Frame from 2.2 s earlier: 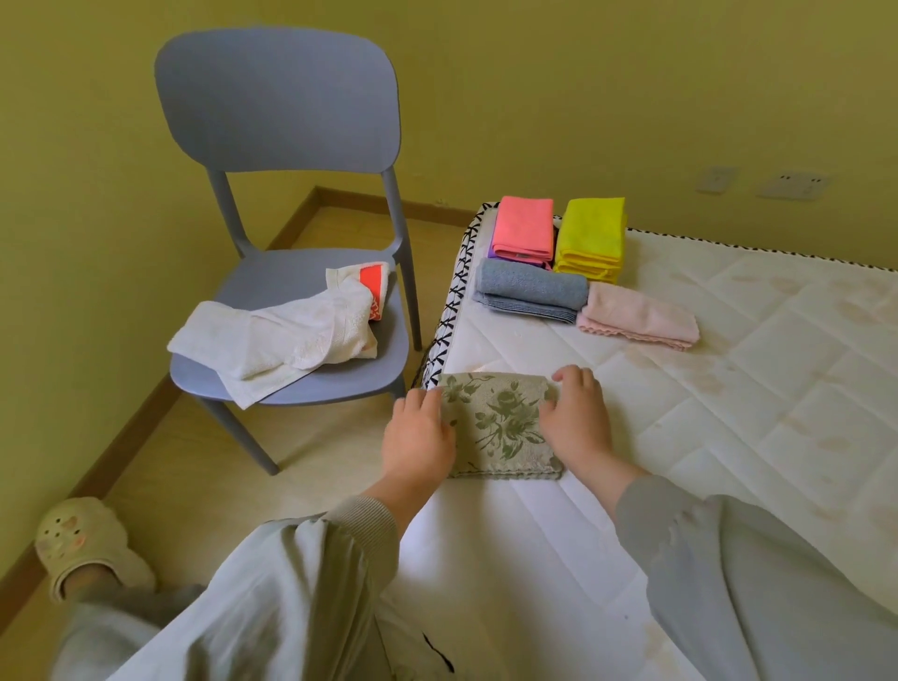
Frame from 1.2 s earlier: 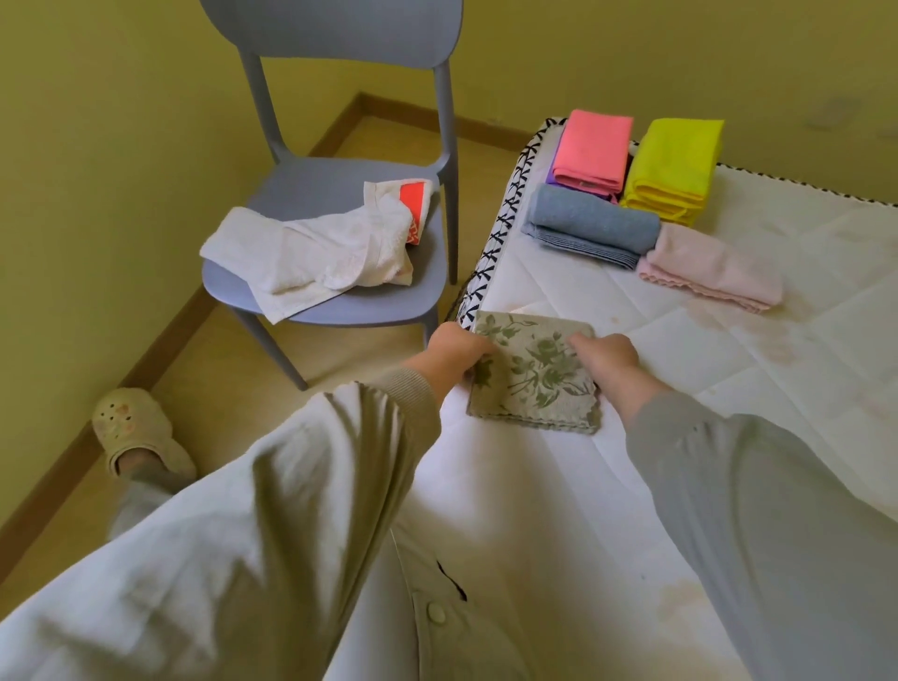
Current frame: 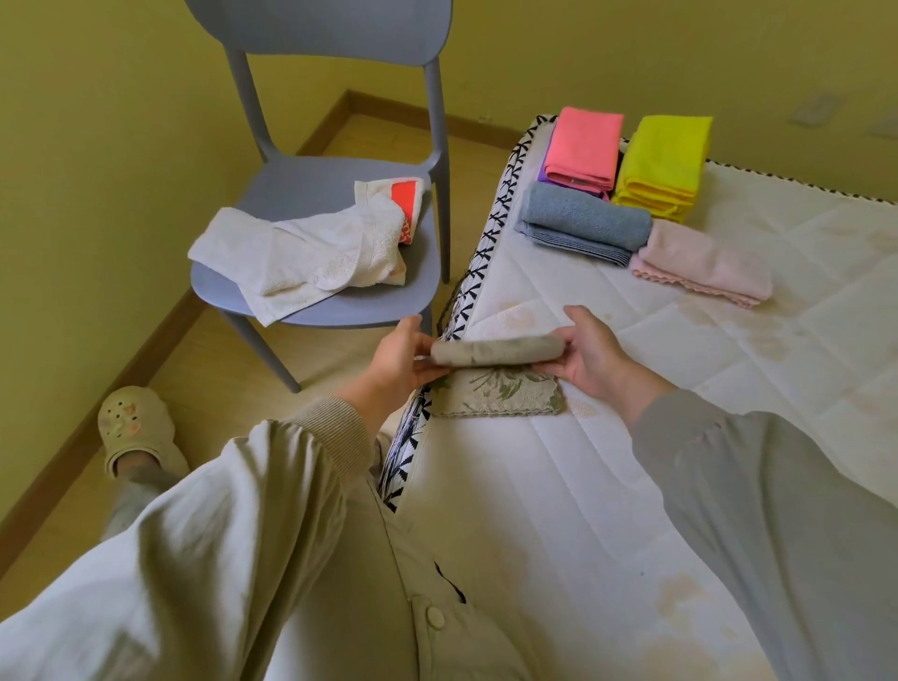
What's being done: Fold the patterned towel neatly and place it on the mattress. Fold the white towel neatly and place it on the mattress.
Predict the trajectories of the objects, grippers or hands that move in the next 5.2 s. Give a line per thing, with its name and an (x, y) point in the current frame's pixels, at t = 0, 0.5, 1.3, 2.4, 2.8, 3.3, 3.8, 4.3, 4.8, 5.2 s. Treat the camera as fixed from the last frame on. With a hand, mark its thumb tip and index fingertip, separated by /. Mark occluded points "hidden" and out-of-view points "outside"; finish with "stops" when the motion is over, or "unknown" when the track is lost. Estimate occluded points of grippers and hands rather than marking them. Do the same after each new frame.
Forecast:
green floral patterned towel: (498, 374) (503, 387) (524, 353) (566, 269) stops
white towel with red stripe: (312, 251) (312, 251) (312, 251) (312, 251) (312, 251) (312, 251) (302, 245) (294, 180) outside hidden
left hand: (423, 324)/(441, 345) (446, 385)/(466, 362) (489, 356)/(486, 346) (520, 251)/(516, 245) (533, 250)/(536, 233) (474, 265)/(489, 226) (358, 227)/(364, 211) outside unknown
right hand: (555, 314)/(532, 338) (530, 381)/(524, 357) (551, 361)/(539, 348) (597, 277)/(600, 288) (566, 286)/(573, 266) (555, 288)/(580, 243) (455, 273)/(464, 222) (344, 103)/(328, 62) unknown

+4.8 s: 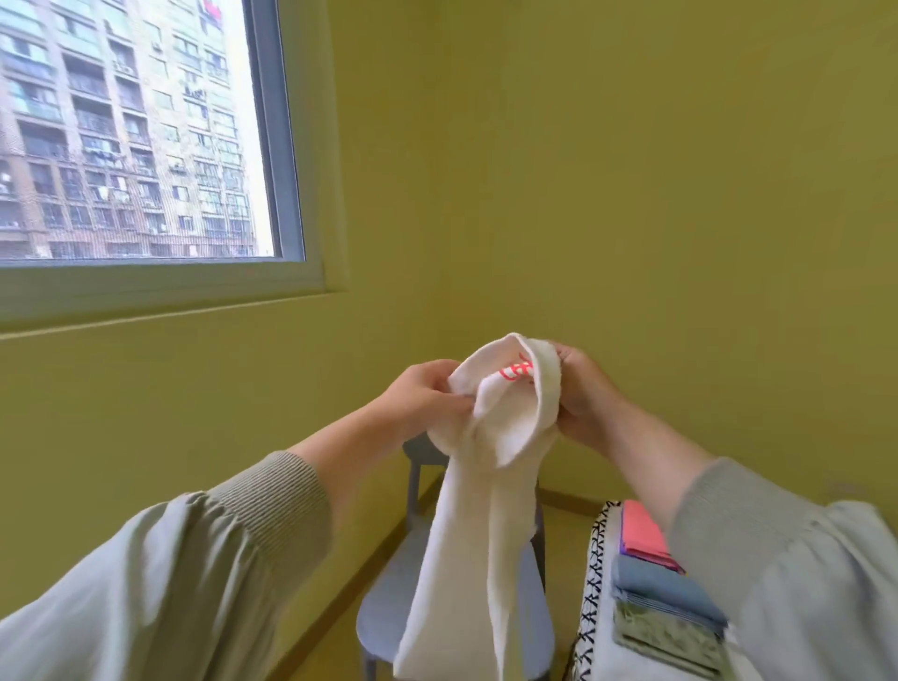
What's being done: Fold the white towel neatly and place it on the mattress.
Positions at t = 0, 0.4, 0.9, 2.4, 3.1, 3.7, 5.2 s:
white towel with red stripe: (477, 506) (509, 489) (480, 522) (458, 537) (453, 557) (466, 534) (684, 535)
left hand: (481, 410)/(482, 397) (445, 324)/(459, 323) (456, 319)/(451, 326) (310, 291)/(329, 314) (325, 393)/(323, 369) (353, 263)/(355, 263) (569, 351)/(571, 368)
right hand: (508, 356)/(499, 361) (499, 317)/(500, 328) (466, 322)/(475, 369) (516, 324)/(503, 315) (565, 334)/(566, 332) (611, 241)/(595, 269) (805, 353)/(787, 360)

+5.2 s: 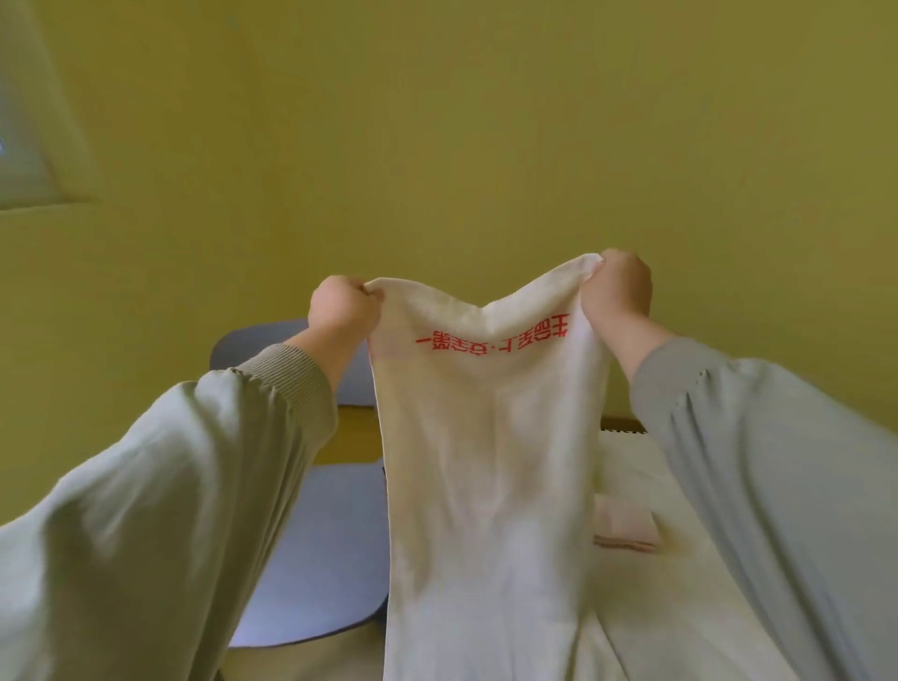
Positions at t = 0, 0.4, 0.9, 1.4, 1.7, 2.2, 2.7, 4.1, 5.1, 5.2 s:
white towel with red stripe: (488, 484) (486, 563) (485, 523) (494, 608) (507, 624) (501, 631) (497, 644) (499, 641) (505, 649) (502, 642)
left hand: (365, 288)/(363, 311) (378, 403)/(386, 401) (386, 360)/(396, 344) (386, 528)/(389, 508) (402, 615)/(410, 592) outside outside outside outside outside
right hand: (610, 272)/(594, 280) (560, 379)/(554, 387) (537, 328)/(532, 337) (593, 494)/(584, 488) (633, 589)/(623, 570) (623, 661)/(617, 663) outside/(605, 674) (630, 674)/outside outside outside

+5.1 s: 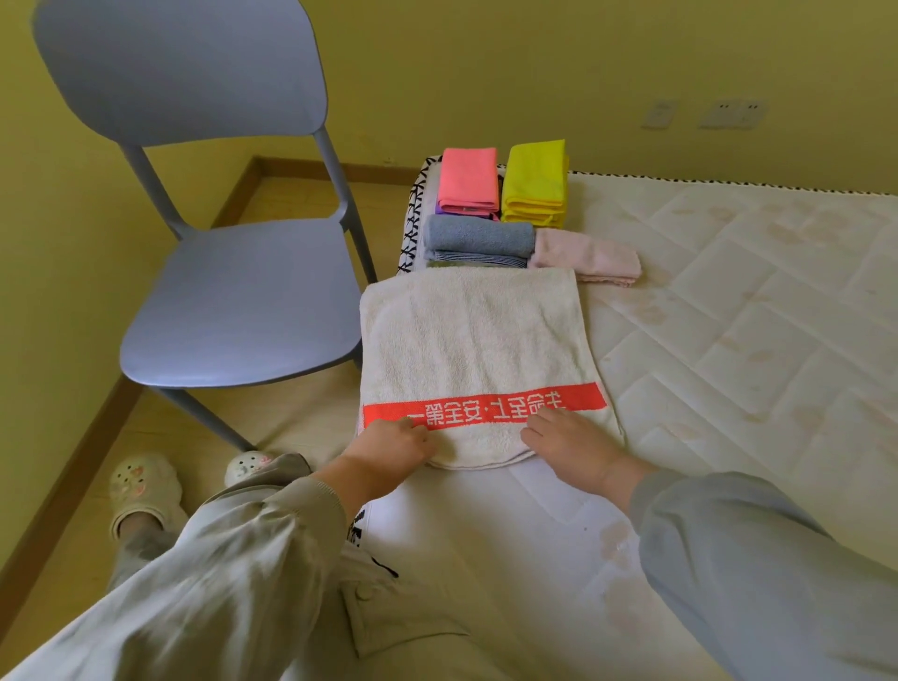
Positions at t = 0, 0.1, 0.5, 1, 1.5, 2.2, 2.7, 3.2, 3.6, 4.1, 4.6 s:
white towel with red stripe: (481, 362) (480, 356) (435, 280) (379, 148) (376, 181) (366, 227) (375, 261) (396, 289) (382, 276) (353, 290) (339, 300)
left hand: (389, 457)/(416, 451) (395, 424)/(419, 422) (316, 198)/(338, 192) outside outside outside (9, 87)/(90, 74) (59, 129)/(137, 158) (63, 129)/(92, 132) (2, 98)/(45, 105) outside/(47, 115)
right hand: (565, 453)/(542, 448) (555, 437)/(533, 433) (504, 206)/(492, 217) outside outside outside (591, 1)/(570, 16) (582, 60)/(584, 86) (584, 63)/(631, 76) (570, 136)/(572, 136) (555, 133)/(568, 148)

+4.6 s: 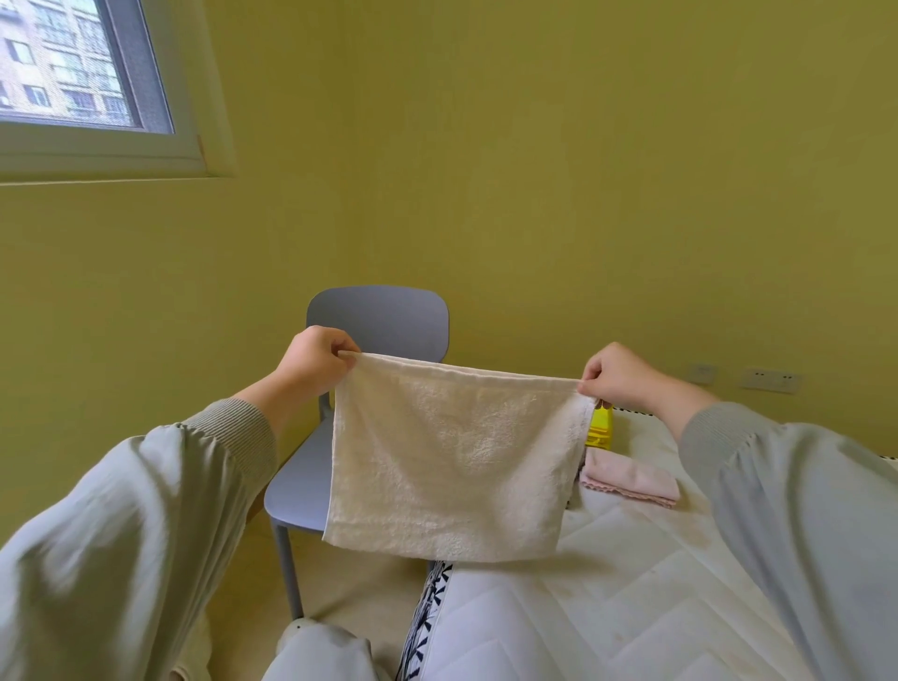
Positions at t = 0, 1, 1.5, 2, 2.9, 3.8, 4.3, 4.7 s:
white towel with red stripe: (453, 459) (486, 478) (448, 479) (487, 461) (472, 464) (464, 466) (455, 449) (432, 427)
left hand: (340, 351)/(359, 359) (461, 405)/(459, 404) (419, 394)/(425, 398) (426, 333)/(426, 320) (431, 328)/(427, 348) (408, 333)/(402, 350) (361, 313)/(369, 316) (316, 321)/(328, 315)
right hand: (581, 388)/(588, 396) (466, 344)/(470, 343) (479, 365)/(483, 368) (454, 341)/(455, 346) (455, 339)/(455, 344) (464, 370)/(471, 378) (511, 400)/(542, 390) (554, 356)/(562, 367)

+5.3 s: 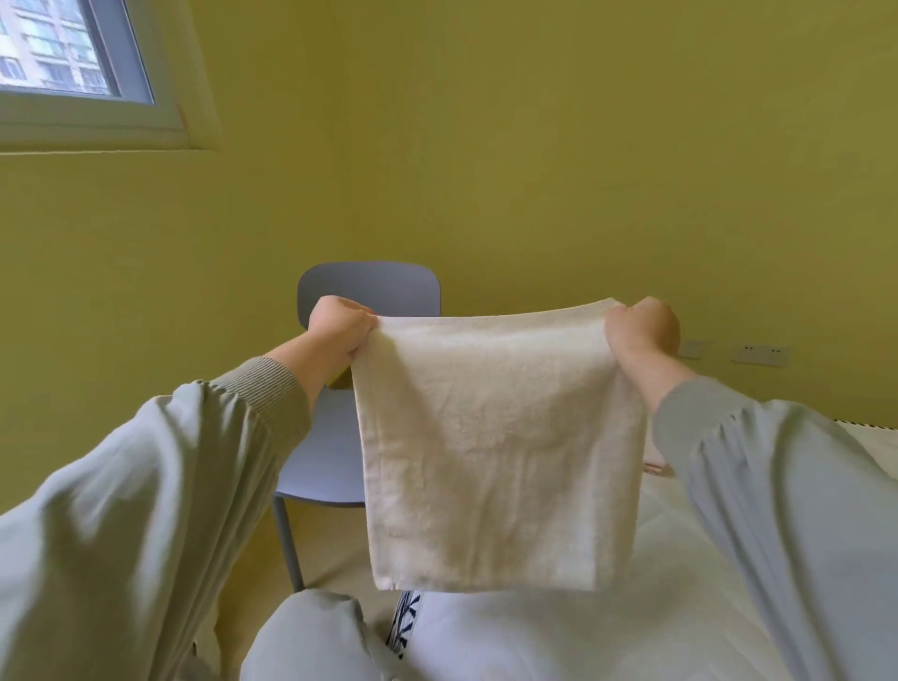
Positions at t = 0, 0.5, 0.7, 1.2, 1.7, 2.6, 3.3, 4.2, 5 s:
white towel with red stripe: (498, 449) (503, 461) (502, 468) (502, 492) (500, 509) (497, 511) (524, 538) stops
left hand: (369, 323)/(379, 314) (411, 381)/(417, 387) (418, 395)/(422, 394) (418, 472)/(417, 468) (412, 534)/(410, 519) (423, 505)/(419, 514) (466, 516)/(476, 479) (481, 523)/(470, 491) (505, 533)/(503, 502)
right hand: (627, 313)/(630, 321) (603, 386)/(595, 390) (578, 392)/(576, 394) (582, 476)/(586, 463) (596, 538)/(593, 528) (578, 523)/(586, 528) (542, 514)/(541, 481) (516, 517)/(518, 490) (585, 522)/(599, 498)

